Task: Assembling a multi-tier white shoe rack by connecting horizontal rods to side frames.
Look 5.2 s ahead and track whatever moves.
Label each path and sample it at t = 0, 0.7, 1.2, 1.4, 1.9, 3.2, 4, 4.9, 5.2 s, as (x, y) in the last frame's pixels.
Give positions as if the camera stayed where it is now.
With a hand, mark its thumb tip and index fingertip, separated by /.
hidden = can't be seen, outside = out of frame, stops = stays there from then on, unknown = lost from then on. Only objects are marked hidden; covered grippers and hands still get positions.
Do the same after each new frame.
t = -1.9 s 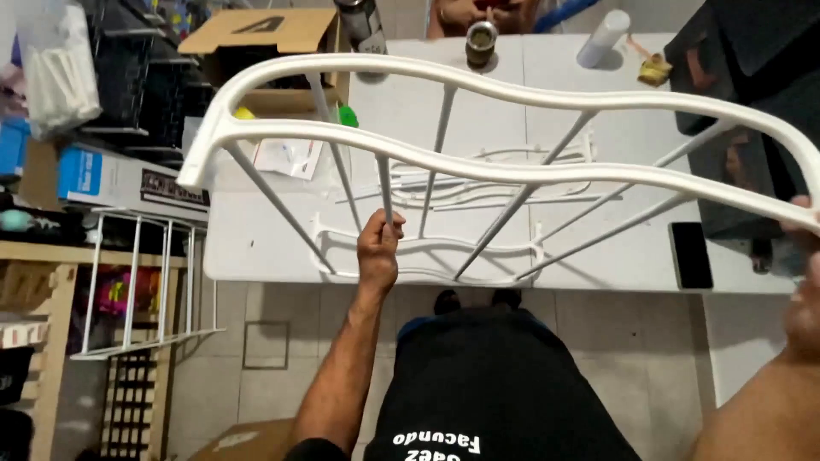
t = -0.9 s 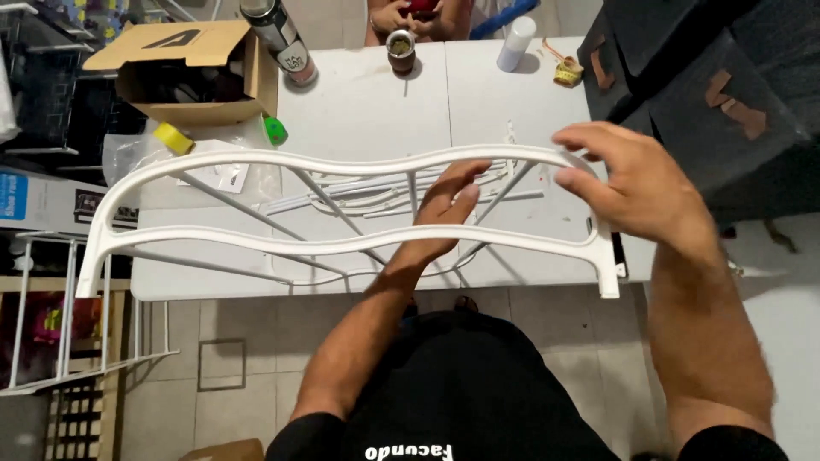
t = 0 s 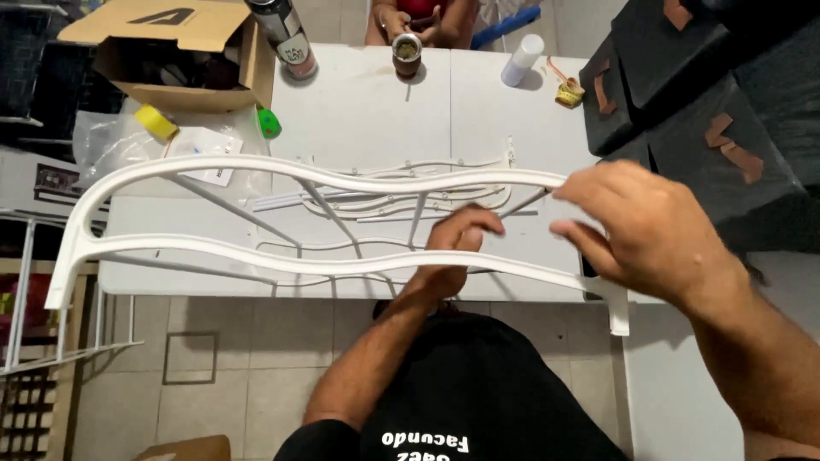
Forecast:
white wavy plastic side frame: (343, 224) (345, 225) (334, 228) (341, 218) (323, 229) (323, 244) (306, 223) (277, 225) (269, 238)
white rack frame with gray rods: (365, 243) (341, 270) (336, 276) (323, 275) (320, 278) (268, 284) (261, 290) (292, 306) (237, 306)
left hand: (483, 226)/(502, 227) (500, 283)/(506, 292) (344, 227)/(359, 219) (419, 192)/(434, 190) (438, 186)/(451, 197) (360, 293)/(371, 293) (291, 190)/(322, 209) (267, 249)/(292, 264) (232, 282)/(263, 280)
right hand: (550, 230)/(549, 202) (503, 294)/(533, 274) (461, 214)/(447, 176) (422, 203)/(422, 183) (414, 199)/(394, 187) (368, 299)/(353, 265) (305, 190)/(284, 172) (241, 280)/(208, 255) (231, 287)/(201, 256)

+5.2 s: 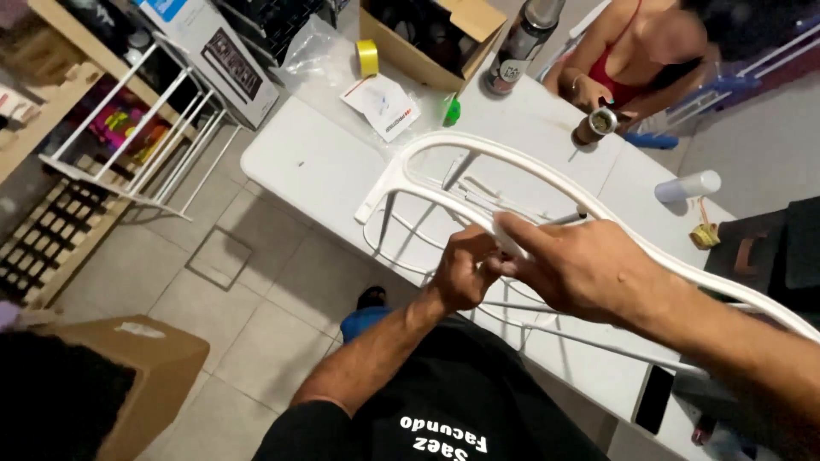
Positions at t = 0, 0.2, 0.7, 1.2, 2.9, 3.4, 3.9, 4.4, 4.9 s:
white wavy plastic side frame: (589, 237) (579, 230) (566, 221) (546, 188) hidden (630, 77) (579, 195) (573, 222) (563, 196)
white rack frame with gray rods: (461, 262) (455, 244) (439, 228) (428, 233) (469, 251) (469, 251) (469, 251) (469, 251) (457, 243)
left hand: (497, 246)/(501, 255) (451, 186)/(452, 164) (488, 137)/(500, 144) (380, 176)/(395, 168) (489, 45)/outside outside (455, 121)/(450, 122) (315, 135)/(339, 72) (478, 158)/(495, 157)
right hand: (512, 253)/(497, 213) (514, 178)/(521, 146) (497, 144)/(493, 126) (419, 190)/(417, 144) unknown

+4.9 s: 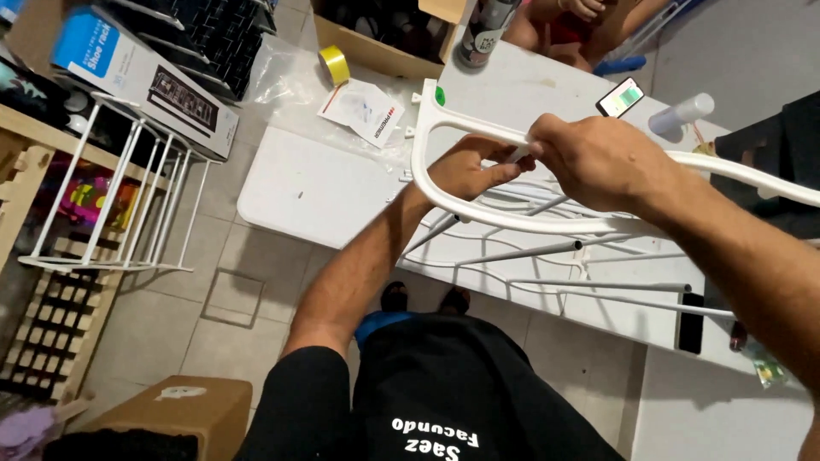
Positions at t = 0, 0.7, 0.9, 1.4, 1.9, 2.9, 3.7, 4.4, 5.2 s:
white wavy plastic side frame: (621, 190) (618, 191) (621, 193) (620, 201) (610, 194) (611, 207) (620, 195) stops
left hand: (522, 170)/(535, 161) (535, 133)/(526, 171) (536, 137)/(520, 168) (531, 140)/(511, 164) (441, 206)/(475, 218) (466, 210)/(484, 224) (545, 130)/(534, 152) (525, 217)/(539, 199) (617, 187)/(634, 189)
right hand: (534, 144)/(544, 147) (540, 150)/(555, 153) (542, 151)/(557, 155) (527, 171)/(537, 151) (491, 222)/(478, 190) (520, 241)/(521, 201) (570, 150)/(575, 133) (651, 182)/(650, 171) (655, 173)/(653, 161)

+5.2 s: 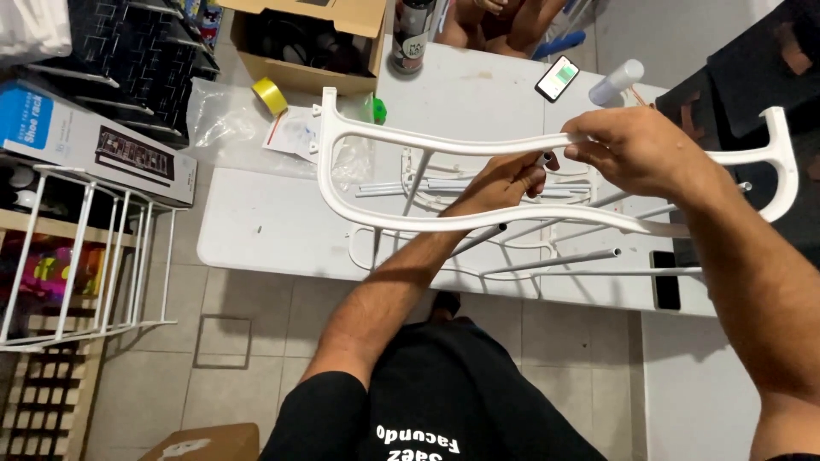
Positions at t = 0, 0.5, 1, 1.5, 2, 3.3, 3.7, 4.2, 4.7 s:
left hand: (539, 172)/(554, 171) (541, 157)/(550, 171) (536, 151)/(544, 162) (540, 158)/(547, 165) (557, 139)/(539, 163) (500, 227)/(493, 246) (501, 224)/(500, 242) (501, 222)/(506, 230) (506, 221)/(507, 230)
right hand: (571, 152)/(568, 140) (571, 152)/(572, 148) (568, 148)/(568, 139) (568, 147)/(565, 137) (566, 150)/(558, 142) (525, 225)/(511, 211) (526, 224)/(512, 214) (526, 222)/(510, 210) (528, 219)/(510, 207)

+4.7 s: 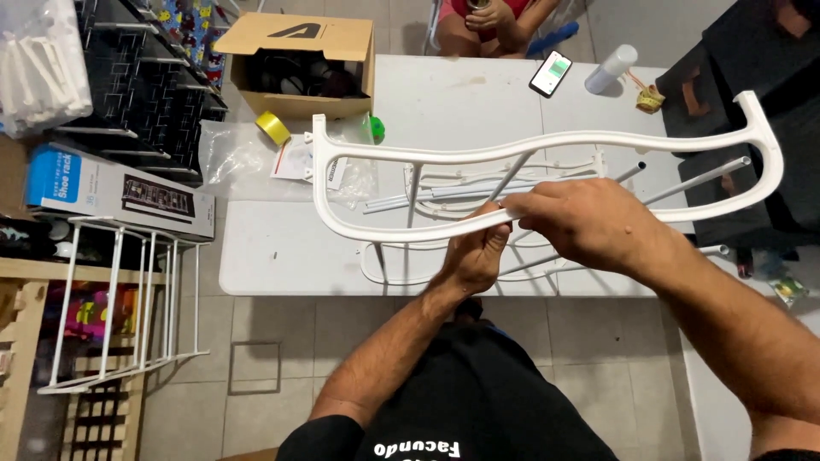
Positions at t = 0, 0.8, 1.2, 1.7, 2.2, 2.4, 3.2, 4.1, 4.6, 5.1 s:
white wavy plastic side frame: (538, 177) (531, 180) (526, 186) (531, 197) (532, 197) (534, 195) (529, 193) (532, 189) (538, 190) (542, 187)
white rack frame with gray rods: (468, 243) (477, 244) (477, 244) (495, 238) (496, 239) (496, 237) (490, 238) (485, 236) (476, 240) (478, 238)
left hand: (503, 221)/(507, 230) (501, 262)/(484, 238) (605, 193)/(610, 172) (643, 162)/(651, 163) (638, 160)/(644, 171) (642, 158)/(643, 167) (648, 158)/(644, 166) (662, 157)/(649, 164) (640, 182)/(631, 189) (648, 174)/(642, 182)
right hand: (526, 216)/(506, 207) (670, 146)/(665, 125) (651, 163)/(642, 144) (658, 169)/(647, 150) (661, 167)/(650, 149) (660, 165)/(649, 149) (661, 165)/(652, 147) (654, 161)/(654, 144) (638, 156)/(647, 156) (637, 157)/(646, 156)

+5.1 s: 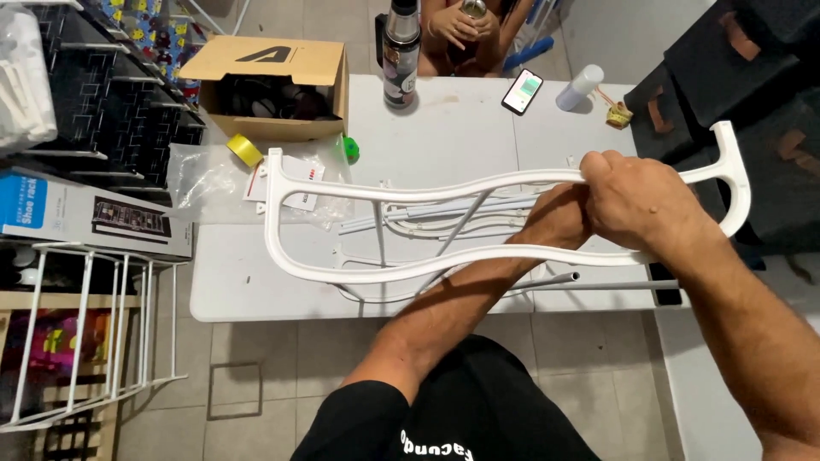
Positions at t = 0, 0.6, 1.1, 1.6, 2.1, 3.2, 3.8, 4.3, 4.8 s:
white wavy plastic side frame: (502, 216) (499, 214) (500, 210) (493, 209) (491, 211) (494, 217) (481, 214) (515, 216) (563, 214)
white rack frame with gray rods: (442, 266) (440, 260) (440, 258) (440, 259) (445, 260) (445, 267) (443, 268) (497, 275) (521, 276)
left hand: (602, 203)/(598, 210) (603, 197)/(609, 203) (602, 195)/(613, 199) (598, 200)/(601, 211) (566, 271)/(571, 277) (575, 278)/(569, 280) (570, 254)/(557, 280) (570, 254)/(567, 253) (553, 237)/(572, 255)
right hand: (589, 187)/(599, 186) (586, 193)/(586, 172) (579, 190)/(588, 143) (581, 194)/(583, 147) (589, 270)/(576, 244) (582, 279)/(575, 262) (575, 275)/(572, 251) (689, 186)/(704, 158) (713, 198)/(694, 171)

